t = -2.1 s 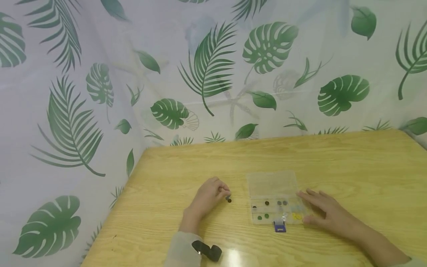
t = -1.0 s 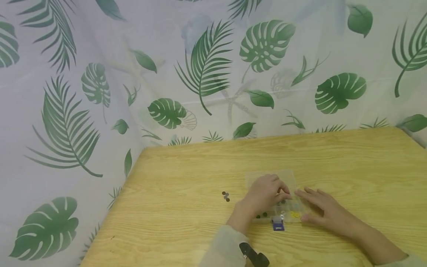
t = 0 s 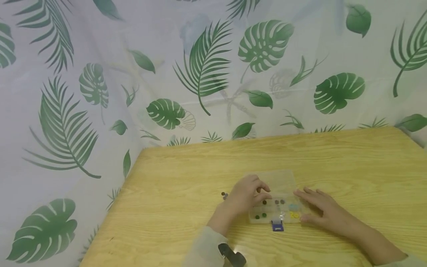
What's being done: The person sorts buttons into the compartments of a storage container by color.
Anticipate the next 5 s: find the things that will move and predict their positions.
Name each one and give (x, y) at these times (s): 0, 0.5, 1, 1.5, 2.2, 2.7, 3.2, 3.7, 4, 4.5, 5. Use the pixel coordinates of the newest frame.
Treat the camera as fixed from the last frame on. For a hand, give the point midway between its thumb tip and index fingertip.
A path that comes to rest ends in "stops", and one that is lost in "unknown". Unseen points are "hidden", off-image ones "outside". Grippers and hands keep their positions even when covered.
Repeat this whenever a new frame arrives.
black button: (227, 200) (227, 200) (227, 200) (227, 200) (227, 200) (228, 199) (232, 200) (234, 198) (240, 196) (251, 198) (257, 199)
dark brown button: (223, 194) (223, 194) (223, 194) (223, 194) (233, 195) stops
left hand: (272, 189) (246, 187) (229, 184) (229, 188) (230, 188) (234, 194) (237, 196) (239, 195) (245, 193) (254, 194) (259, 194)

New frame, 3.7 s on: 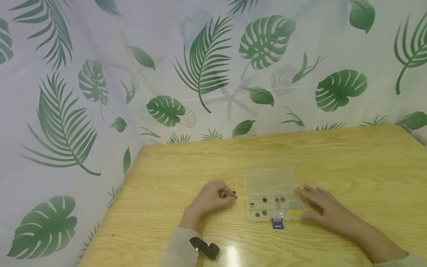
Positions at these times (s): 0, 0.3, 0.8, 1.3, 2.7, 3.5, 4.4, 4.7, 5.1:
black button: (234, 196) (241, 194) (252, 196) (257, 197) (257, 202) stops
gray button: (225, 196) (225, 196) (225, 196) (225, 196) (225, 196) (225, 195) (226, 194) (227, 191) (235, 191)
left hand: (239, 193) (245, 191) (254, 192) (260, 192) (229, 184) (232, 190) (232, 190) (232, 188) (239, 187)

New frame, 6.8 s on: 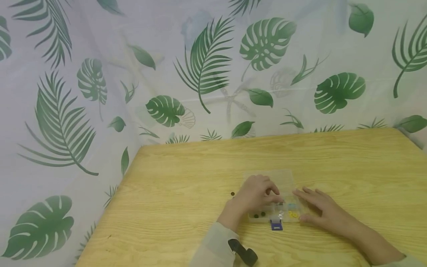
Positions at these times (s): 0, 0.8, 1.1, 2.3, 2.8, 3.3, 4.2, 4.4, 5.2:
gray button: (234, 198) (234, 198) (234, 198) (235, 197) (235, 197) (235, 195) (260, 194) (270, 197) (282, 201)
left hand: (281, 191) (254, 185) (244, 184) (241, 193) (240, 193) (240, 191) (262, 190) (271, 191) (280, 195)

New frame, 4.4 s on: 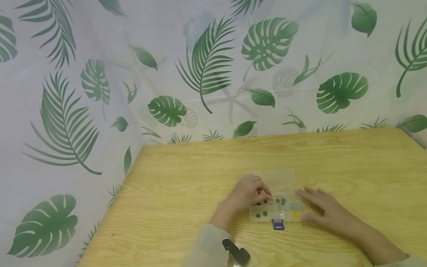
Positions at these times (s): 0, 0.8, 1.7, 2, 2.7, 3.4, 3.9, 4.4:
gray button: (272, 197) (284, 201) stops
dark brown button: hidden (234, 193) (234, 193) (234, 193) (235, 193) (236, 193) (240, 188) (251, 193)
left hand: (273, 191) (282, 195) (246, 186) (239, 185) (240, 189) (241, 189) (244, 185) (253, 189)

